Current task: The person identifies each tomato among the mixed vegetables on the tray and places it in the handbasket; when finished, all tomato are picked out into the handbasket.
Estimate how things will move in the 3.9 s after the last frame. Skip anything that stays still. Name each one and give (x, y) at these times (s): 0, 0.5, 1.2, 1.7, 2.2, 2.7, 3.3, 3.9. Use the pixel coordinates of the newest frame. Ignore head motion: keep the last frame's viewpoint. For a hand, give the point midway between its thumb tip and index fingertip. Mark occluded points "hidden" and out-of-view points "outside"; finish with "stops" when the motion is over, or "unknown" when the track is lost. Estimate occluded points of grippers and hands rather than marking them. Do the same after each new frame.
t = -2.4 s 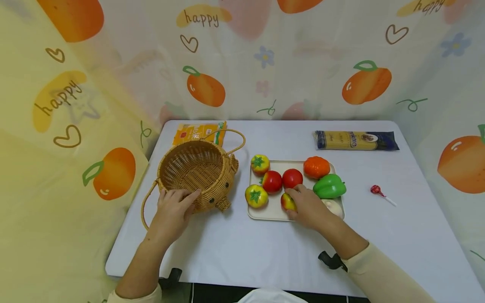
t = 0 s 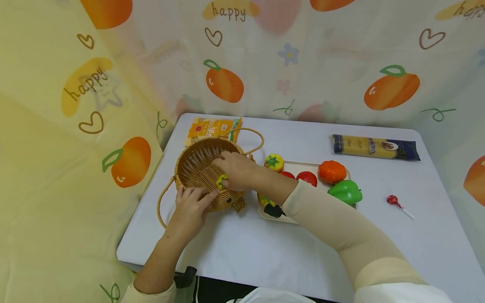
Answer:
red and yellow tomato: (224, 181) (231, 168) stops
red and yellow tomato: (264, 199) (264, 199) (265, 198) (266, 198) (270, 178) (247, 156) (224, 168) (221, 173)
right hand: (212, 172) (236, 163) (255, 195) (256, 198) (259, 177) (237, 156) (213, 167) (212, 174)

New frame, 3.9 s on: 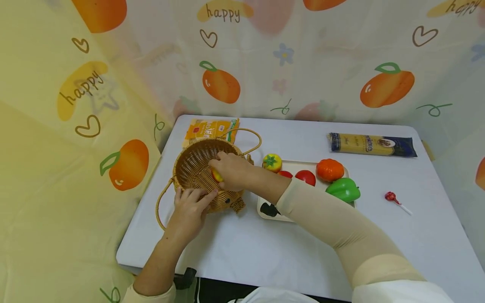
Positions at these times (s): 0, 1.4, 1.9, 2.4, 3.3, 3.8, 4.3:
red and yellow tomato: (219, 173) (196, 177) stops
red and yellow tomato: (283, 178) (281, 182) (280, 183) (280, 183) (280, 164) (253, 154) (223, 161)
right hand: (209, 175) (270, 178) (272, 183) (272, 183) (273, 164) (246, 154) (216, 162)

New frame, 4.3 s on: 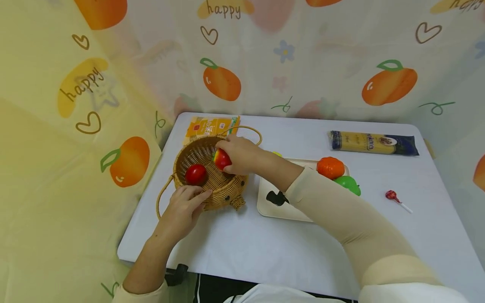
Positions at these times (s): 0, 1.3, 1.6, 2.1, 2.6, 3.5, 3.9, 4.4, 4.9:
red tomato: (307, 178) (307, 178) (307, 178) (305, 179) (305, 178) (296, 166) (271, 158) (229, 155) (218, 168)
right hand: (216, 159) (239, 154) (267, 157) (287, 172) (292, 177) (285, 166) (261, 158) (221, 156) (209, 168)

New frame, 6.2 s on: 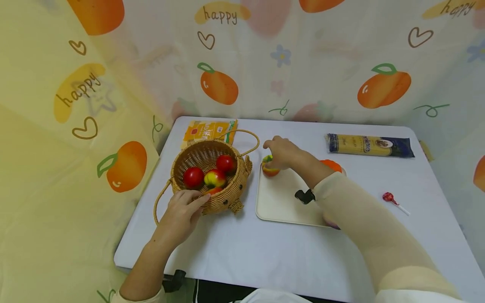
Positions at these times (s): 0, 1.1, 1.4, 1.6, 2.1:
red and yellow tomato: (271, 165) (277, 161) (278, 152) (270, 149) (228, 155)
right hand: (260, 157) (269, 161) (270, 152) (262, 150) (221, 156)

